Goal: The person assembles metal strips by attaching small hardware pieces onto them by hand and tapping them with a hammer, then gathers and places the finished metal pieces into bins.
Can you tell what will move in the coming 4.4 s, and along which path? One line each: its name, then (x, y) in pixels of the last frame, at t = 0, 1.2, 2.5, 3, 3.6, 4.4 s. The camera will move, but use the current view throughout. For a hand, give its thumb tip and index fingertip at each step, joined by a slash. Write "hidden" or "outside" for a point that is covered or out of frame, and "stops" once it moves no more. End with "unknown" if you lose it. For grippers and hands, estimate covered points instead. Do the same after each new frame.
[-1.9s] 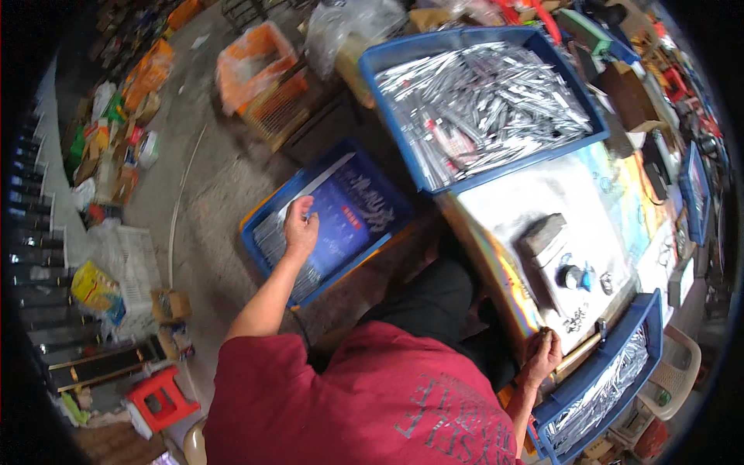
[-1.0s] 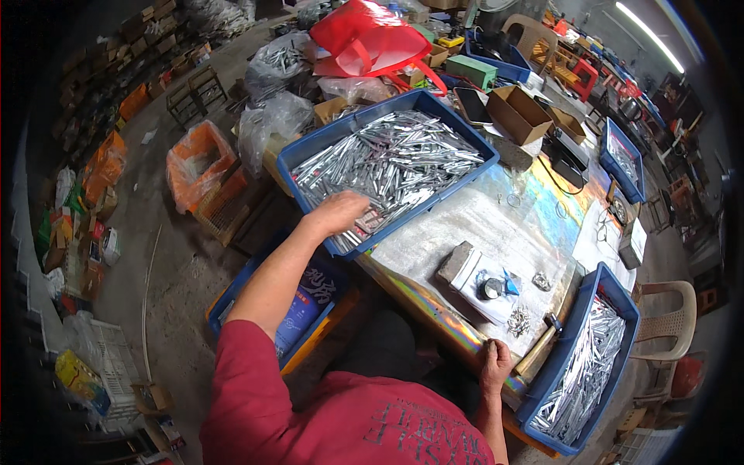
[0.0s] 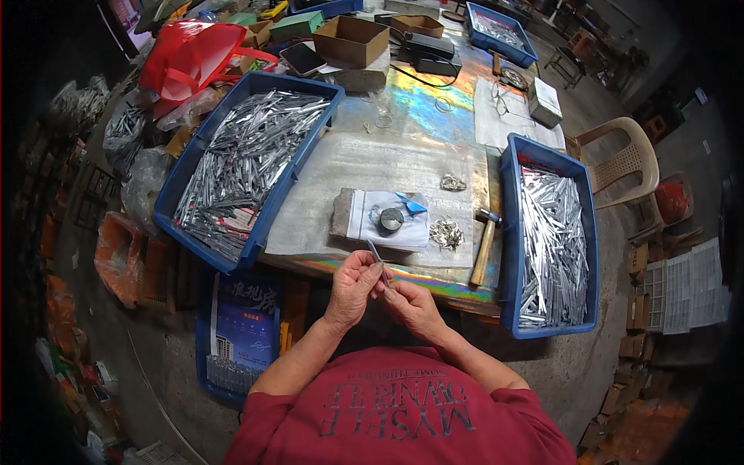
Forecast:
thin silver metal strip: (379, 263) (382, 286) (369, 251) (369, 255) (370, 260) (369, 266)
left hand: (379, 265)/(377, 262) (382, 291)/(383, 283) (370, 250)/(378, 249) (371, 253)/(377, 252) (369, 256)/(375, 256) (376, 266)/(379, 264)
right hand: (390, 290)/(384, 300) (438, 250)/(445, 250) (394, 277)/(399, 265) (394, 279)/(399, 268) (394, 280)/(400, 268) (397, 281)/(408, 270)

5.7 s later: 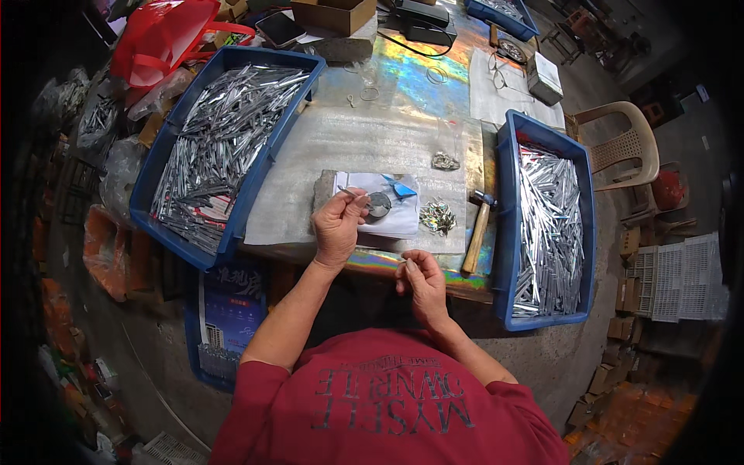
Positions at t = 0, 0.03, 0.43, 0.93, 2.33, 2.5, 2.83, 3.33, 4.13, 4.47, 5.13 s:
wooden-handled hammer: (478, 228) (478, 228) (478, 228) (478, 228) (421, 215) (418, 208) (413, 215) (422, 207) (483, 222) (479, 231) (479, 231)
thin silver metal strip: (356, 199) (356, 199) (378, 207) hidden (389, 218) (390, 218) (391, 218) (391, 217) (345, 208) (365, 252) (390, 272)
left hand: (363, 197)/(364, 193) (363, 197)/(364, 193) (381, 202)/(379, 198) (382, 206)/(377, 204) (382, 205)/(380, 202) (384, 207)/(380, 203) (383, 201)/(382, 197) (383, 205)/(381, 202) (355, 204)/(352, 204) (368, 245)/(368, 245) (388, 277)/(384, 271)
right hand: (410, 260)/(404, 255) (411, 261)/(404, 255) (420, 244)/(415, 240) (377, 208)/(372, 193) (433, 254)/(438, 218) (440, 255)/(442, 213) (433, 246)/(431, 209) (440, 253)/(442, 213) (472, 242)/(485, 227) (432, 267)/(442, 242) (394, 277)/(397, 272)

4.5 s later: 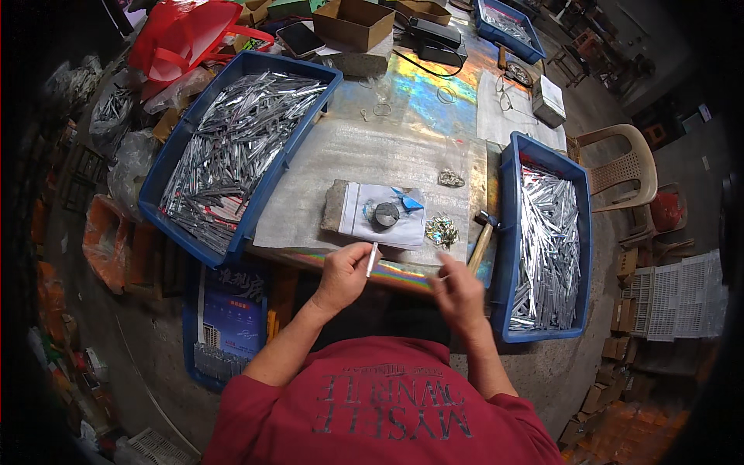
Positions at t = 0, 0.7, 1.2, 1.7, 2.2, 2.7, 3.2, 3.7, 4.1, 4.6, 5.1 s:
thin silver metal strip: (371, 260) (395, 280) (348, 242) (307, 208) stops
thin silver metal strip: hidden hidden hidden hidden hidden hidden (282, 235) (363, 277) (372, 272) (358, 265) (359, 258)
left hand: (375, 253)/(374, 253) (393, 285)/(389, 279) (337, 242)/(335, 245) (298, 214)/(289, 216) (236, 221)/(236, 214) (234, 229)/(235, 219) (271, 236)/(269, 230) (372, 285)/(371, 258) (382, 275)/(385, 272) (370, 268)/(371, 269) (370, 266)/(374, 267)
right hand: (435, 278)/(446, 254) (399, 284)/(402, 280) (404, 262)/(404, 244) (412, 272)/(407, 264) (409, 282)/(403, 275) (410, 281)/(405, 276) (407, 277)/(402, 272) (390, 277)/(389, 285) (401, 276)/(395, 284) (439, 247)/(440, 246) (439, 247)/(440, 245)

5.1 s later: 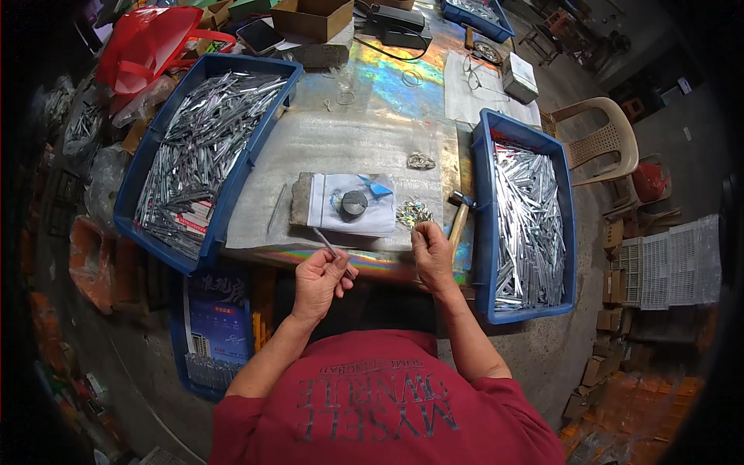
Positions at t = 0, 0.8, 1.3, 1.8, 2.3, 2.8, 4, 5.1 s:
wooden-handled hammer: (458, 222) (458, 222) (458, 222) (458, 222) (458, 222) (458, 222) (458, 222) (393, 211)
thin silver metal strip: (331, 250) (336, 247) (336, 251) (333, 234) (336, 193) (335, 193) (359, 208) (367, 217)
left hand: (344, 257)/(348, 259) (342, 247)/(350, 249) (346, 254)/(352, 252) (344, 236)/(350, 237) (345, 194)/(347, 193) (344, 195)/(346, 194) (352, 198)/(355, 199) (364, 203)/(357, 202)
right hand: (415, 232)/(416, 230) (369, 269)/(375, 254) (369, 269)/(379, 259) (373, 253)/(378, 237) (386, 261)/(388, 246) (391, 259)/(391, 247) (361, 228)/(359, 217) (415, 250)/(413, 212)

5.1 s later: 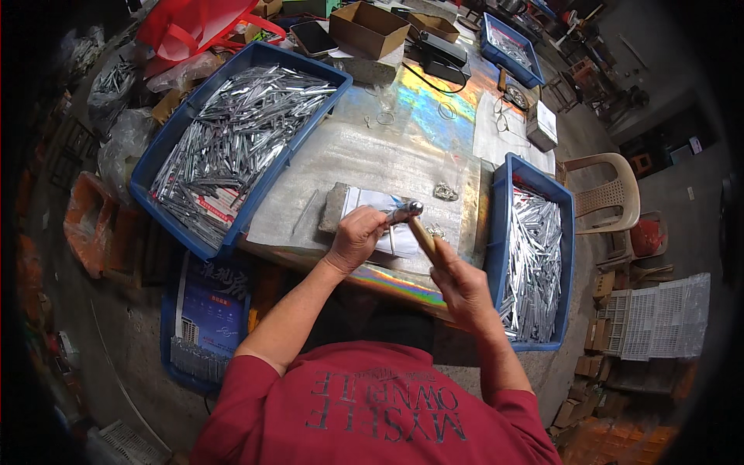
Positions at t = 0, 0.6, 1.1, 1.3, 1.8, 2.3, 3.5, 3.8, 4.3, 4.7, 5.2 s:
wooden-handled hammer: (422, 235) (522, 212) (472, 229) (472, 249) (467, 258) stops
thin silver metal strip: (391, 236) (391, 236) (391, 234) (387, 228) (370, 240) (391, 275) (301, 212) stops
left hand: (390, 222)/(384, 220) (389, 223)/(383, 222) (389, 222)/(385, 221) (383, 216)/(380, 214) (371, 234)/(370, 234) (390, 279)/(387, 272) (296, 213)/(290, 215) (287, 212)/(280, 214) (206, 220)/(212, 210) (200, 208)/(207, 205) (269, 242)/(273, 233)
right hand: (435, 274)/(440, 238) (501, 267)/(528, 225) (465, 263)/(476, 235) (471, 260)/(475, 246) (446, 279)/(458, 263) (392, 285)/(397, 275) (411, 277)/(401, 274) (414, 277)/(403, 277) (413, 278)/(402, 280) (412, 281)/(402, 283) (391, 283)/(386, 274)

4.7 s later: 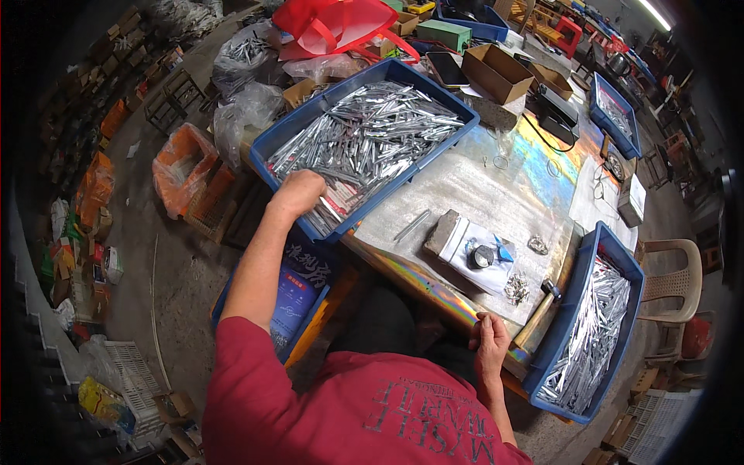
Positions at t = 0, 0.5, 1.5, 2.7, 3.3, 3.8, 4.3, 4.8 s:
thin silver metal strip: hidden (403, 254) (462, 317) (457, 307) (459, 287) (456, 283) (454, 286) (455, 278)
left hand: (315, 193)/(321, 193) (380, 243)/(387, 236) (452, 318)/(455, 313) (450, 317)/(452, 313) (461, 301)/(462, 300) (460, 287)/(460, 291) (460, 290)/(460, 292) (463, 282)/(463, 283)
right hand: (488, 317)/(478, 316) (471, 313)/(469, 304) (499, 315)/(494, 314) (505, 297)/(507, 295) (502, 306)/(501, 303) (465, 314)/(473, 305) (465, 313)/(475, 306) (472, 305)/(479, 296)

